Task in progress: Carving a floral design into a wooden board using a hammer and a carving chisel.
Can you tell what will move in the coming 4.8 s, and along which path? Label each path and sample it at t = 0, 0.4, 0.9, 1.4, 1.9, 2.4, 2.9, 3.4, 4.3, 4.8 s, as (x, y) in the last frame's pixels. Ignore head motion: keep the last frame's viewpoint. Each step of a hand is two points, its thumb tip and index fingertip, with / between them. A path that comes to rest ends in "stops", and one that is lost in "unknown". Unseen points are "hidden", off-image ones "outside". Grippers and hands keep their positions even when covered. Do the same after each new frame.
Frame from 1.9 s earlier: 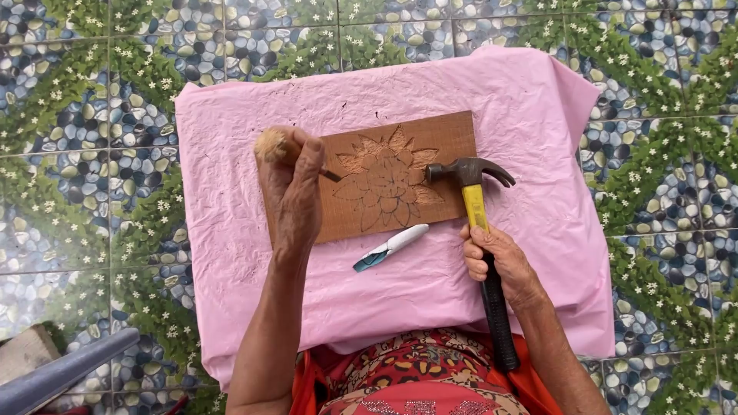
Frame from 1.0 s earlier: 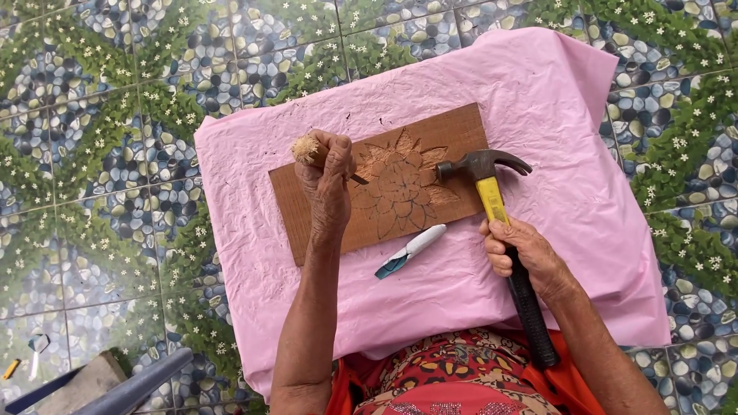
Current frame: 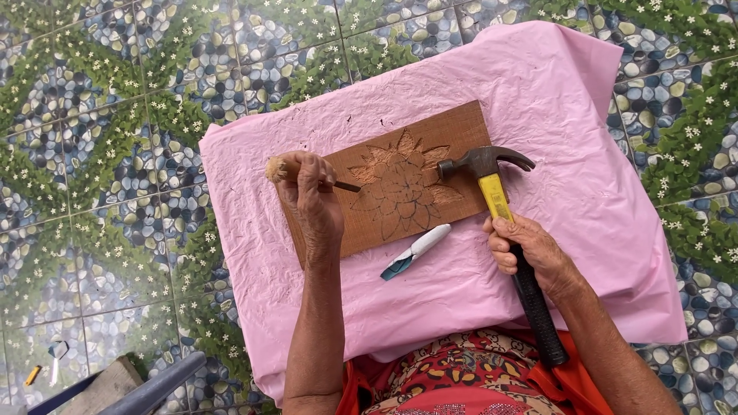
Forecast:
carving chisel with wooden handle: (303, 175) (296, 182) (287, 187) (303, 182) (306, 183) (308, 183) stops
left hand: (309, 151)/(309, 162) (276, 175)/(280, 159) (261, 192)/(270, 164) (296, 179)/(296, 167) (313, 173)/(315, 169) (314, 175)/(318, 170) (317, 174)/(319, 170) (317, 175)/(318, 175) (319, 176)/(320, 176) (323, 177)/(322, 178)

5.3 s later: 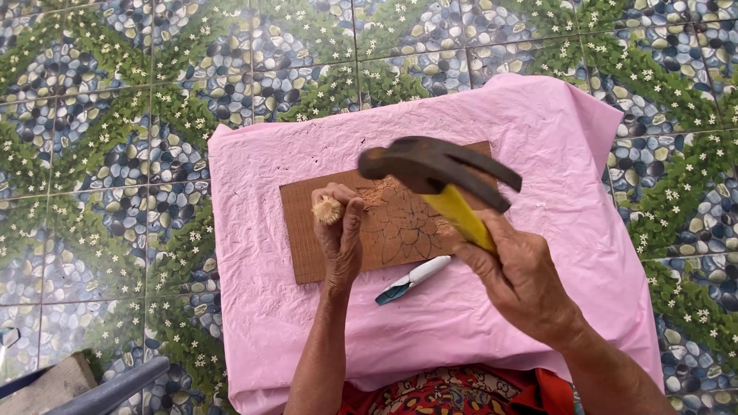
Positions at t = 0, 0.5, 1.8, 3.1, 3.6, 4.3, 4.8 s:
claw hammer with yellow and black handle: (467, 222) (423, 257) (469, 225) (463, 251) (464, 255) (477, 236) (479, 233)
left hand: (358, 194)/(350, 202) (340, 211)/(356, 197) (356, 199)/(347, 202) (361, 209)/(347, 185) (361, 208)/(353, 204) (364, 203)/(352, 197) (368, 203)/(358, 204)
right hand: (456, 249)/(458, 223) (428, 276)/(421, 230) (464, 251)/(464, 229) (457, 274)/(450, 232) (475, 284)/(456, 255) (470, 269)/(464, 222) (475, 263)/(467, 230)

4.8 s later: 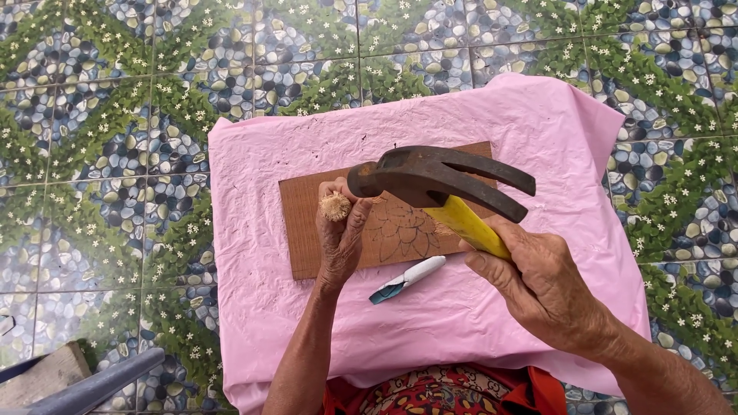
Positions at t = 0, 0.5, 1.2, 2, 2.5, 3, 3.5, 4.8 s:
claw hammer with yellow and black handle: (475, 231) (473, 233) (470, 237) (502, 255) (460, 233) (470, 241) (467, 246) (467, 254)
left hand: (366, 198)/(356, 199) (364, 200)/(358, 197) (364, 200)/(354, 197) (369, 204)/(367, 189) (369, 197)/(358, 175) (361, 203)/(347, 193) (364, 206)/(348, 198) (362, 203)/(354, 200)
right hand: (471, 261)/(463, 227) (469, 263)/(461, 221) (464, 267)/(459, 224) (480, 278)/(480, 253) (456, 258)/(472, 245) (465, 267)/(473, 251) (465, 268)/(464, 244) (458, 278)/(443, 230)

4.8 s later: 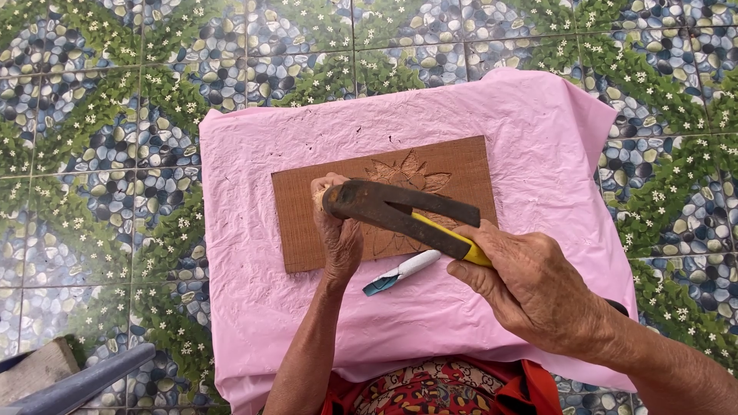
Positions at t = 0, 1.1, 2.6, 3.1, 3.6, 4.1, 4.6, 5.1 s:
claw hammer with yellow and black handle: (464, 244) (458, 230) (447, 243) (462, 231) (489, 238) (492, 241) (489, 240) (470, 258)
carving chisel with wooden handle: (322, 199) (332, 200) hidden (354, 209) (331, 196) (336, 199) stops
left hand: (358, 195)/(350, 192) (359, 196)/(352, 187) (367, 203)/(359, 199) (370, 202)/(366, 187) (354, 187)/(359, 187) (360, 189)/(360, 192) (360, 195)/(354, 184) (394, 209)/(383, 199)
right hand: (454, 269)/(439, 221) (453, 253)/(474, 245) (441, 261)/(438, 227) (458, 250)/(476, 241) (479, 261)/(470, 211) (483, 264)/(476, 218) (480, 265)/(467, 215) (473, 279)/(466, 248)

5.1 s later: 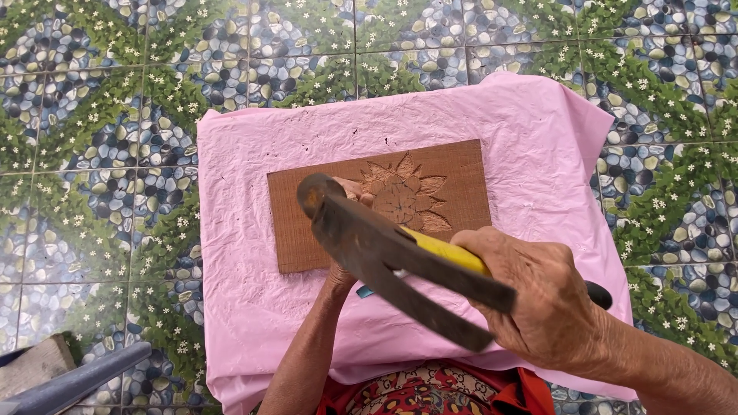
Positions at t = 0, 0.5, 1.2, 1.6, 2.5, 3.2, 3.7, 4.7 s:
claw hammer with yellow and black handle: (455, 259) (465, 239) (500, 224) (487, 234) (495, 266) (499, 236) (490, 244) (487, 246)
carving chisel with wooden handle: (330, 200) (331, 202) (325, 201) (334, 201) hidden (313, 204) (314, 204) (325, 207)
left hand: (385, 209)/(373, 200) (354, 196)/(351, 192) (350, 190)/(345, 193) (356, 191)/(353, 193) (367, 203)/(359, 181) (341, 192)/(334, 195) (341, 194)/(334, 195) (350, 200)/(344, 201)
right hand: (457, 281)/(452, 250) (459, 267)/(468, 234) (495, 254)/(492, 242) (481, 264)/(478, 231) (471, 266)/(482, 239) (491, 254)/(479, 256) (485, 258)/(476, 264) (482, 260)/(473, 265)

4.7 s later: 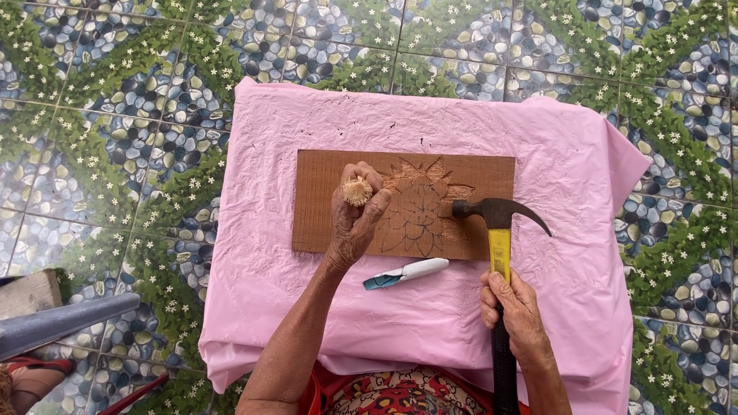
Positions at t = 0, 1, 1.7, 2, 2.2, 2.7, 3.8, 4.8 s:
claw hammer with yellow and black handle: (500, 264) (469, 246) (499, 238) (514, 227) (552, 237) (643, 220) (423, 165) (406, 182)
carving chisel with wooden handle: (359, 193) hidden (376, 189) (383, 188) (381, 186) (384, 190) hidden hidden
left hand: (385, 191)/(378, 191) (407, 198)/(400, 186) (406, 186)/(407, 174) (407, 187)/(390, 206) (403, 187)/(401, 190) (408, 189)/(394, 194) (378, 170)/(373, 152) (368, 173)/(362, 161)
right hand: (493, 277)/(483, 280) (459, 266)/(470, 238) (486, 260)/(499, 242) (508, 270)/(505, 214) (507, 260)/(524, 279) (583, 248)/(566, 283) (428, 182)/(435, 177) (412, 195)/(433, 194)

